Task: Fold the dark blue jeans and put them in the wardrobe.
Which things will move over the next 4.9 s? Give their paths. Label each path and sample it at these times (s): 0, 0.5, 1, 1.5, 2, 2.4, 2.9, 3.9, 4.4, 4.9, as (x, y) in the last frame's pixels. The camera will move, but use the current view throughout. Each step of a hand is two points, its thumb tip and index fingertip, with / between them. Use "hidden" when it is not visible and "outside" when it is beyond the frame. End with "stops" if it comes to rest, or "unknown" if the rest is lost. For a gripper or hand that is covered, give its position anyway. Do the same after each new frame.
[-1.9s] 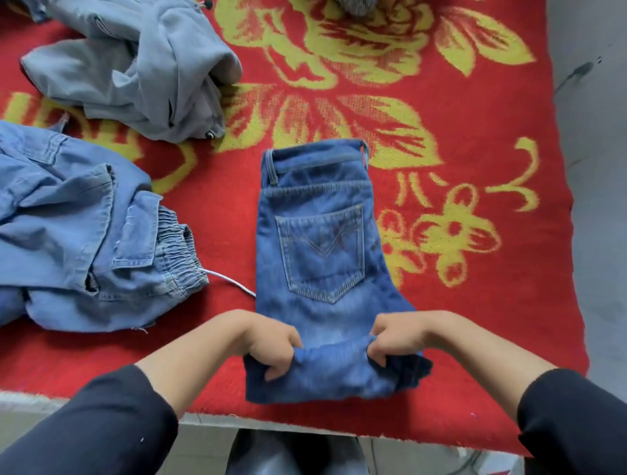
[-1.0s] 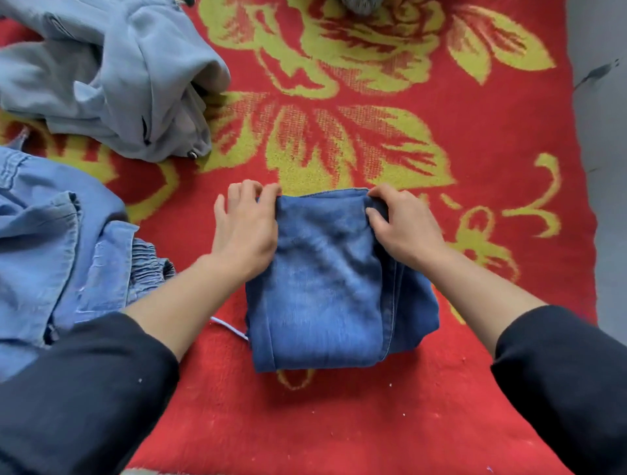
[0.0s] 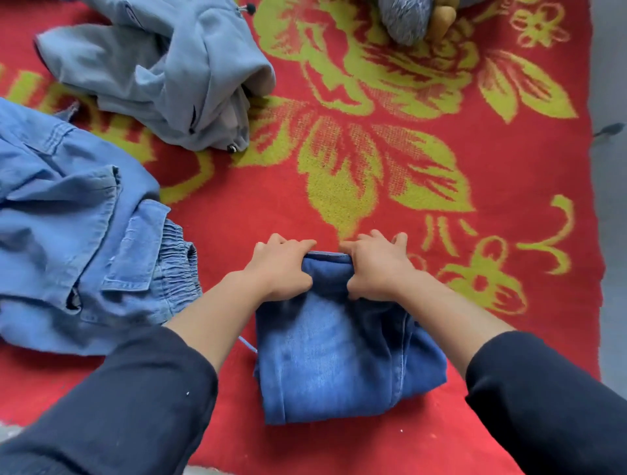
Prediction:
dark blue jeans: (338, 343) outside outside outside outside outside hidden outside outside outside
left hand: (301, 274)/(316, 237) outside/(239, 468) outside (243, 390)/(251, 370) outside/(201, 422) outside outside outside outside outside
right hand: (356, 287)/(348, 264) outside outside (288, 408)/(294, 379) outside/(235, 450) outside outside outside outside outside

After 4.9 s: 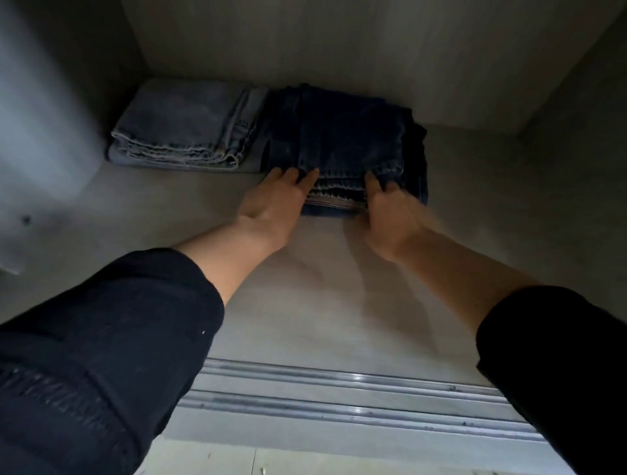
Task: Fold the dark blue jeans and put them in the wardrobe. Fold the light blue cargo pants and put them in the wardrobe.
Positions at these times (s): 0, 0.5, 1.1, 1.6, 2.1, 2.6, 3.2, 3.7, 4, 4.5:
dark blue jeans: (343, 145) (345, 137) (372, 118) (372, 118) hidden hidden hidden hidden hidden hidden
left hand: (283, 203)/(312, 157) (298, 224)/(301, 175) unknown
right hand: (368, 212)/(370, 161) (356, 236)/(369, 187) unknown

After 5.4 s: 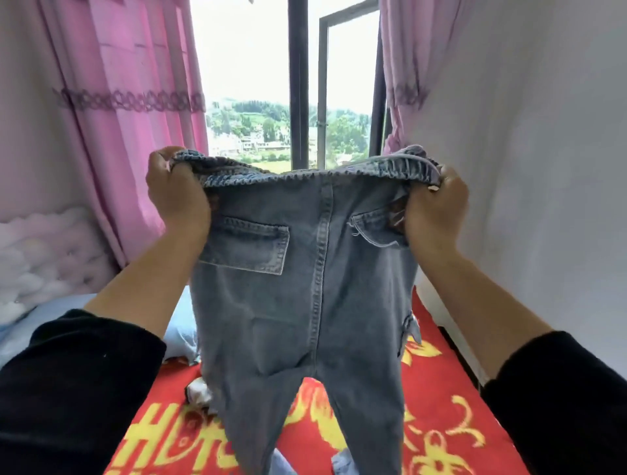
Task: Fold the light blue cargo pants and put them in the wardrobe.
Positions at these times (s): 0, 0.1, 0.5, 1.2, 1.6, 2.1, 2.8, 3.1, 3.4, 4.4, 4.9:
light blue cargo pants: (309, 294) (317, 299) (345, 318) (351, 227) (339, 377) outside outside outside outside outside outside
left hand: (182, 171)/(187, 149) (193, 170)/(206, 154) (281, 220)/(289, 232) (295, 186)/(303, 185) (288, 362)/(295, 358) outside outside outside outside outside outside/(353, 471)
right hand: (419, 184)/(415, 182) (435, 183)/(434, 181) (405, 218)/(400, 226) (414, 178)/(411, 171) (403, 359)/(393, 354) outside outside outside outside (375, 435)/(377, 443) (403, 396)/(406, 403)

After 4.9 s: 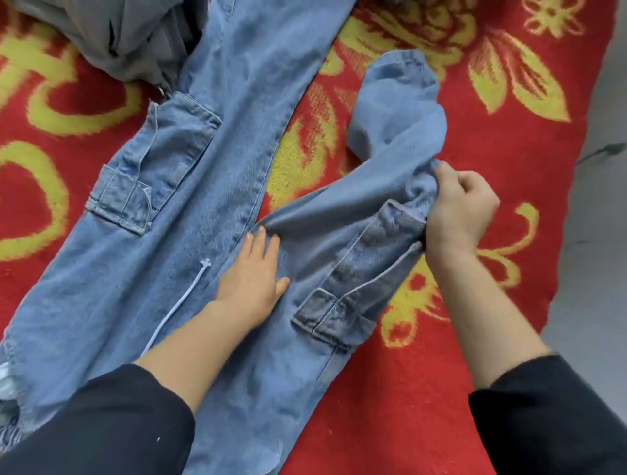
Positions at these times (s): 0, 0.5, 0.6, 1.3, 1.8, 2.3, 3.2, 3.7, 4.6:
light blue cargo pants: (235, 245) (250, 225) (252, 221) (254, 220) (261, 203) (253, 224) (246, 268) (119, 255) (151, 244)
left hand: (287, 274)/(273, 230) (291, 269)/(276, 239) (290, 264)/(276, 241) (287, 260)/(276, 242) (297, 234)/(286, 188) (298, 281)/(291, 242) (271, 453)/(281, 383) outside outside
right hand: (442, 169)/(437, 187) (428, 138)/(427, 161) (419, 135)/(425, 149) (409, 93)/(419, 117) outside/(395, 16) (421, 190)/(416, 196) (384, 268)/(396, 260) (125, 162)/(124, 166) (204, 302)/(217, 301)

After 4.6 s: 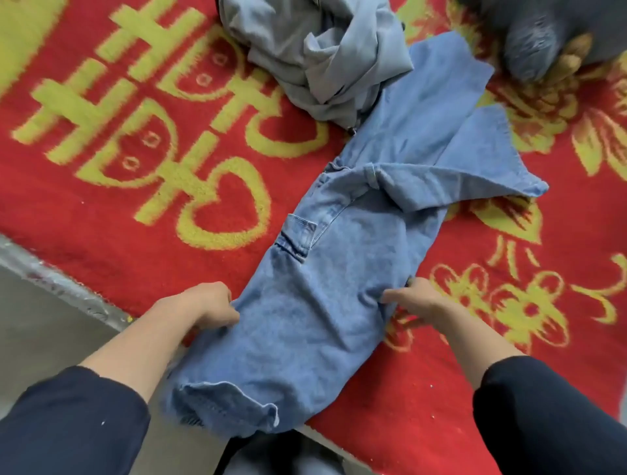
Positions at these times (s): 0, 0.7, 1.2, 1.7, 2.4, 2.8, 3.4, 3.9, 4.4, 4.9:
light blue cargo pants: (353, 250) (379, 219) (372, 201) (352, 231) (338, 266) (319, 316) (354, 269) (388, 214) (408, 182) (408, 178)
left hand: (230, 319)/(225, 319) (371, 168)/(355, 175) (337, 152)/(337, 169) (313, 211)/(293, 206) (231, 381)/(228, 392) outside (320, 260)/(336, 283) (422, 108)/(433, 122) (446, 95)/(430, 86) (329, 195)/(312, 204)
right hand: (382, 301)/(392, 301) (524, 152)/(523, 162) (409, 102)/(417, 88) (371, 241)/(379, 217) (289, 391)/(291, 404) outside (401, 339)/(387, 342) (493, 188)/(476, 193) (487, 142)/(471, 143) (403, 262)/(413, 275)

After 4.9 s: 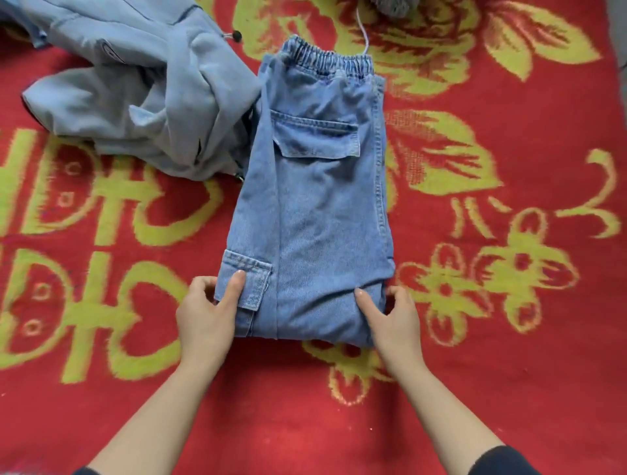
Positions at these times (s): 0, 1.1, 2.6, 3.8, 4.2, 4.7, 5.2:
light blue cargo pants: (313, 206) (307, 321) (301, 361) (316, 276) (303, 339) outside hidden
left hand: (237, 270)/(226, 285) (226, 437)/(228, 450) (225, 393)/(228, 378) (302, 225)/(302, 202) (283, 307)/(284, 276) outside unknown
right hand: (355, 292)/(374, 297) (359, 459)/(364, 446) (385, 386)/(392, 380) (345, 237)/(350, 210) (350, 303)/(347, 276) outside unknown

